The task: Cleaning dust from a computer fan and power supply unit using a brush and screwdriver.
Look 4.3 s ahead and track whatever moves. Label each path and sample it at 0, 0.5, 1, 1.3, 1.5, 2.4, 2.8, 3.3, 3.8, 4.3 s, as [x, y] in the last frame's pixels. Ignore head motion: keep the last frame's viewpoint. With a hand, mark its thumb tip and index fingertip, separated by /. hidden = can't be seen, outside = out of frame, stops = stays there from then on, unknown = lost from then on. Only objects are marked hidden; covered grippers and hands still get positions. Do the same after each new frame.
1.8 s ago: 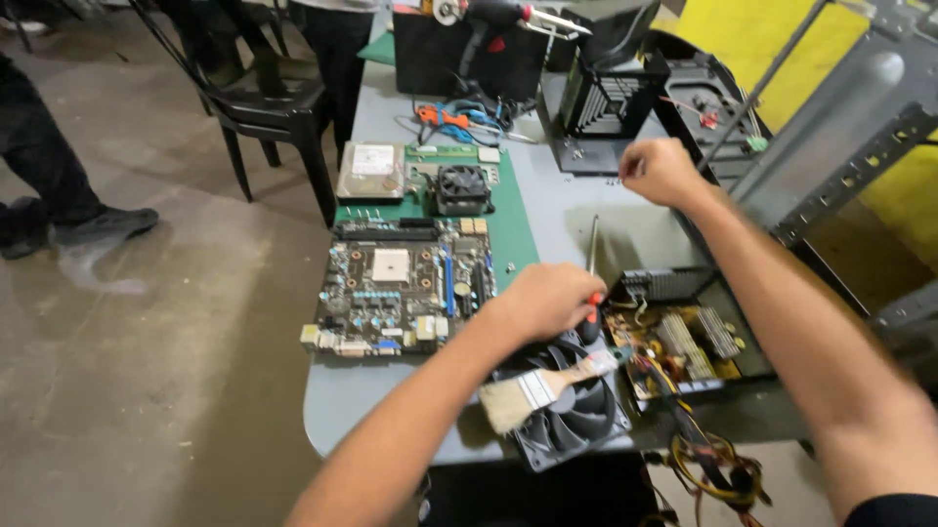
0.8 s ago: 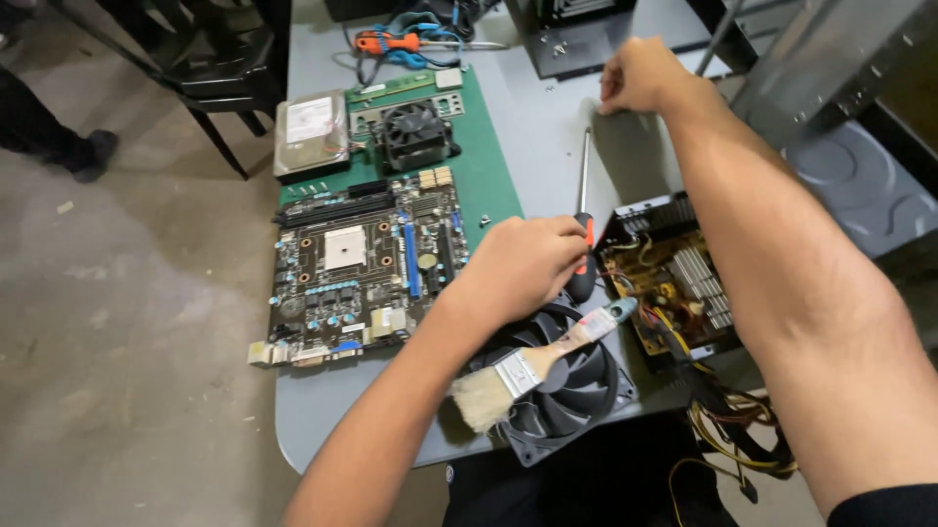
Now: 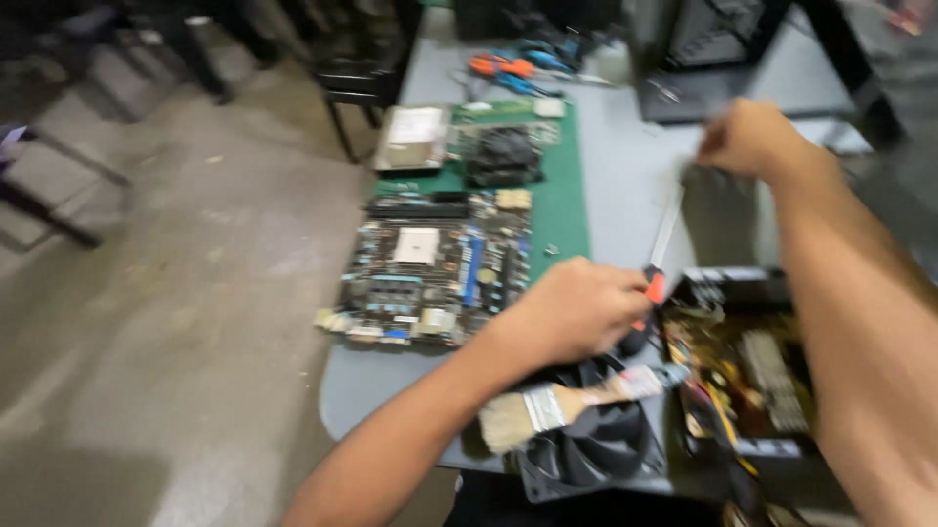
black and orange screwdriver: [657, 271] [657, 271] [657, 271] [657, 271] [657, 271] [657, 280] [661, 258] [689, 213] outside outside
open power supply unit with cables: [740, 366] [740, 366] [740, 366] [740, 366] [740, 366] [740, 366] [740, 366] [740, 366] [740, 366] [823, 384]
left hand: [635, 322]/[631, 314] [636, 322]/[636, 311] [637, 322]/[636, 313] [635, 323]/[634, 315] [635, 322]/[635, 315] [657, 362]/[659, 319] [660, 302]/[667, 281] [647, 250]/[670, 217] [820, 476]/[791, 411] [789, 475]/[825, 457]
right hand: [704, 159]/[707, 153] [712, 165]/[711, 163] [711, 164]/[711, 157] [707, 169]/[714, 160] [704, 168]/[714, 163] [711, 164]/[721, 154] [702, 106]/[720, 124] [732, 242]/[681, 195] outside outside

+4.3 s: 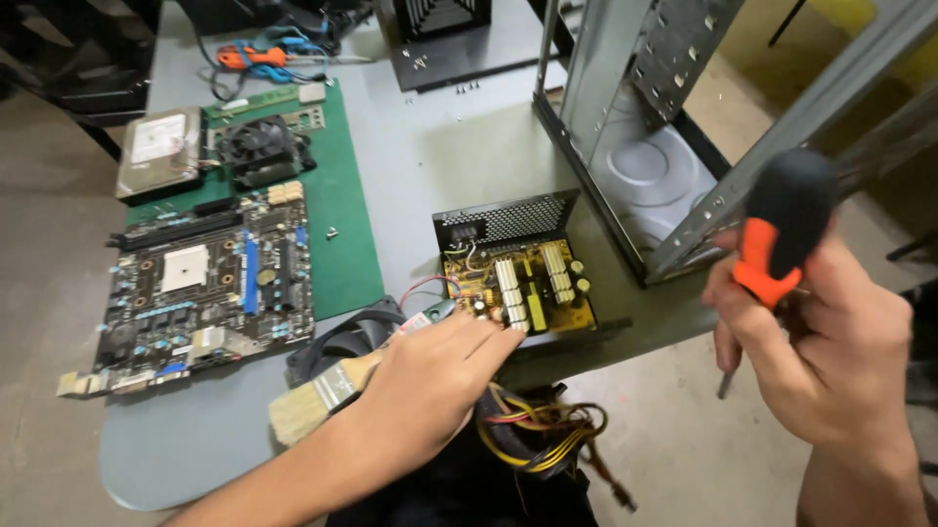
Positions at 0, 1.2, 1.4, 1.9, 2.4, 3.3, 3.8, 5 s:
black and orange screwdriver: [765, 275] [643, 253] [640, 254] [620, 263] [633, 296] [615, 283] [624, 274] [621, 256]
open power supply unit with cables: [520, 278] [563, 274] [595, 264] [587, 266] [630, 236] [629, 230] [645, 224] [633, 225]
left hand: [492, 359]/[513, 335] [484, 350]/[497, 333] [539, 354]/[528, 313] [598, 331]/[603, 305] [624, 305]/[626, 306] [595, 312]/[609, 321] [608, 300]/[620, 323] [587, 311]/[601, 316]
right hand: [735, 282]/[738, 246] [622, 269]/[630, 228] [621, 273]/[633, 213] [607, 288]/[614, 247] [620, 317]/[616, 257] [599, 310]/[613, 257] [611, 299]/[620, 250] [624, 292]/[609, 228]

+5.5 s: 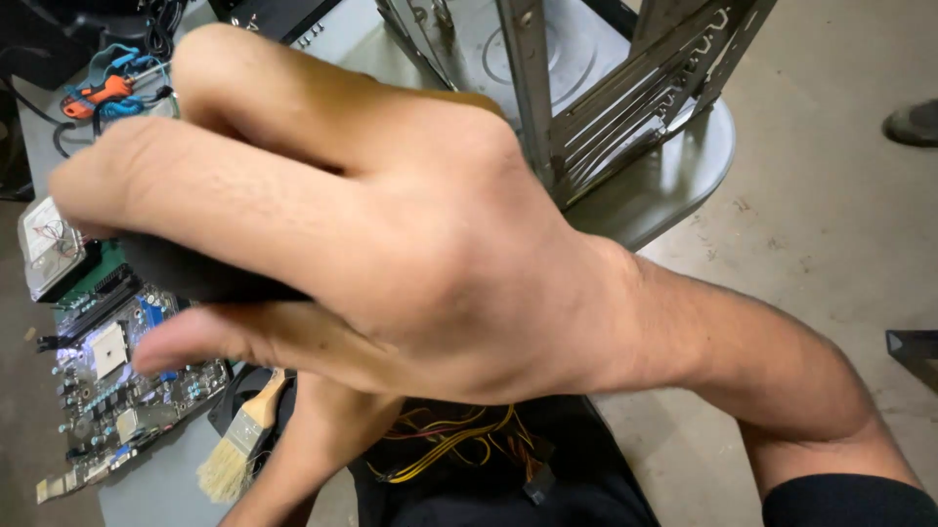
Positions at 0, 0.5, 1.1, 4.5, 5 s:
black and orange screwdriver: [249, 281] [328, 296] [319, 337] [447, 222] [427, 294]
open power supply unit with cables: [428, 221] [437, 234] hidden [262, 323] [262, 323]
left hand: [410, 310]/[424, 313] [379, 277]/[380, 286] [402, 311]/[389, 341] [458, 277]/[465, 180] [444, 351]/[440, 268]
right hand: [294, 354]/[340, 214] [191, 371]/[129, 212] [186, 365]/[145, 284] unknown

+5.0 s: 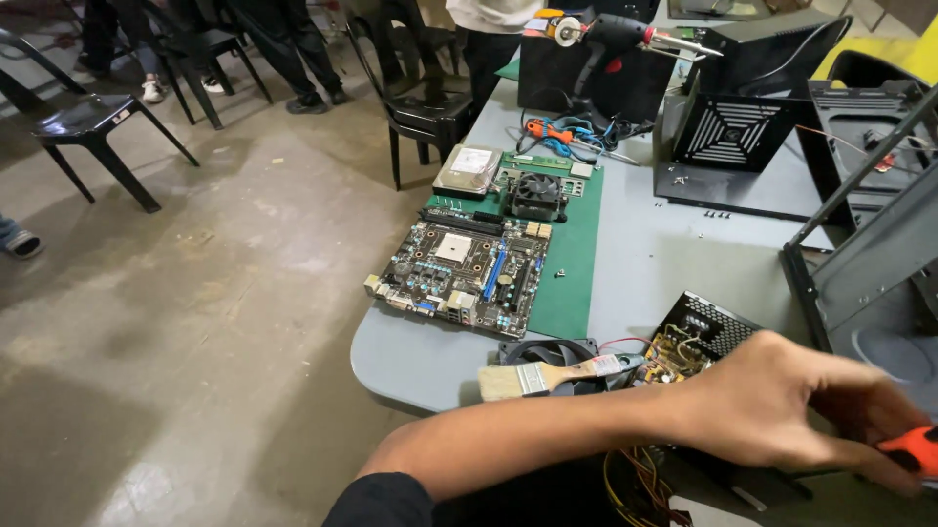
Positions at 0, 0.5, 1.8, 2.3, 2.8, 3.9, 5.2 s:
black and orange screwdriver: [909, 449] [889, 407] [794, 352] [600, 241] [590, 263] [581, 258] [567, 244]
open power supply unit with cables: [692, 359] [692, 359] [754, 423] [720, 384] [710, 382] [710, 384] hidden
left hand: [898, 489]/[927, 444] [894, 471]/[860, 397] [903, 381]/[857, 388] [650, 240]/[638, 246] [638, 270]/[626, 269] [624, 260]/[621, 262] [603, 242]/[609, 247]

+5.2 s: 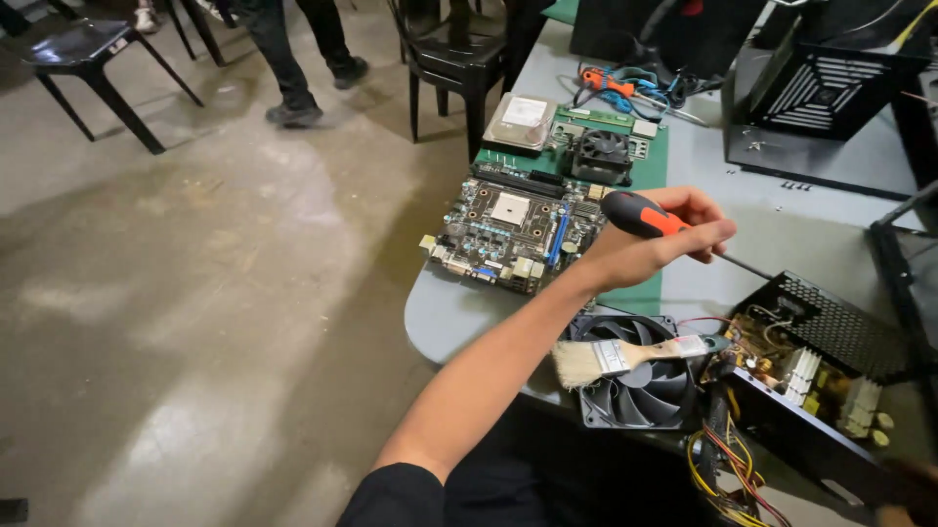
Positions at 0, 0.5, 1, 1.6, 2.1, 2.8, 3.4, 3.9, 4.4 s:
black and orange screwdriver: [677, 230] [677, 233] [680, 240] [680, 244] [681, 244] [662, 232] [671, 235] [697, 257] [700, 295]
open power supply unit with cables: hidden [813, 384] [810, 389] [812, 386] [808, 388] [800, 368] [800, 368] [811, 364] [832, 364]
left hand: [731, 232]/[726, 236] [727, 234]/[724, 238] [728, 239]/[719, 246] [735, 251]/[726, 256] [734, 251]/[725, 252] [716, 244]/[711, 242] [728, 249]/[718, 250] [747, 299]/[739, 270] [722, 372]/[706, 303]

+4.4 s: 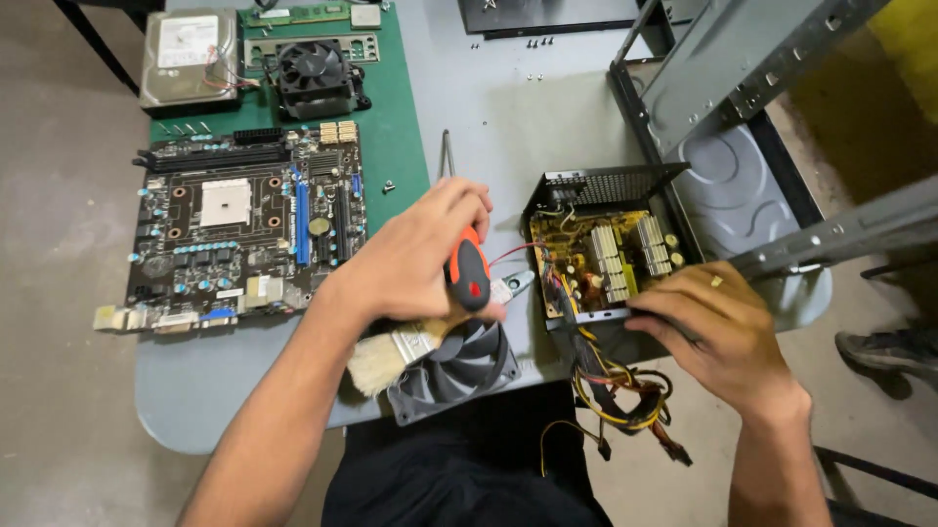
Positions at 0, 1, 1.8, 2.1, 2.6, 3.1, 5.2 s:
black and orange screwdriver: [462, 246] [466, 175] [470, 165] stops
wooden paintbrush: [431, 331] [444, 337] [629, 231] [680, 212] [687, 206] [702, 202] hidden
left hand: [508, 323]/[477, 243] [480, 232]/[496, 208] [581, 146]/[567, 176] [580, 152]/[537, 178] [572, 156]/[531, 177] [570, 164]/[557, 192] unknown
right hand: [627, 323]/[631, 304] [494, 314]/[472, 317] [676, 270]/[675, 254] [714, 250]/[711, 233] [720, 236]/[717, 219] [738, 225]/[728, 210] unknown

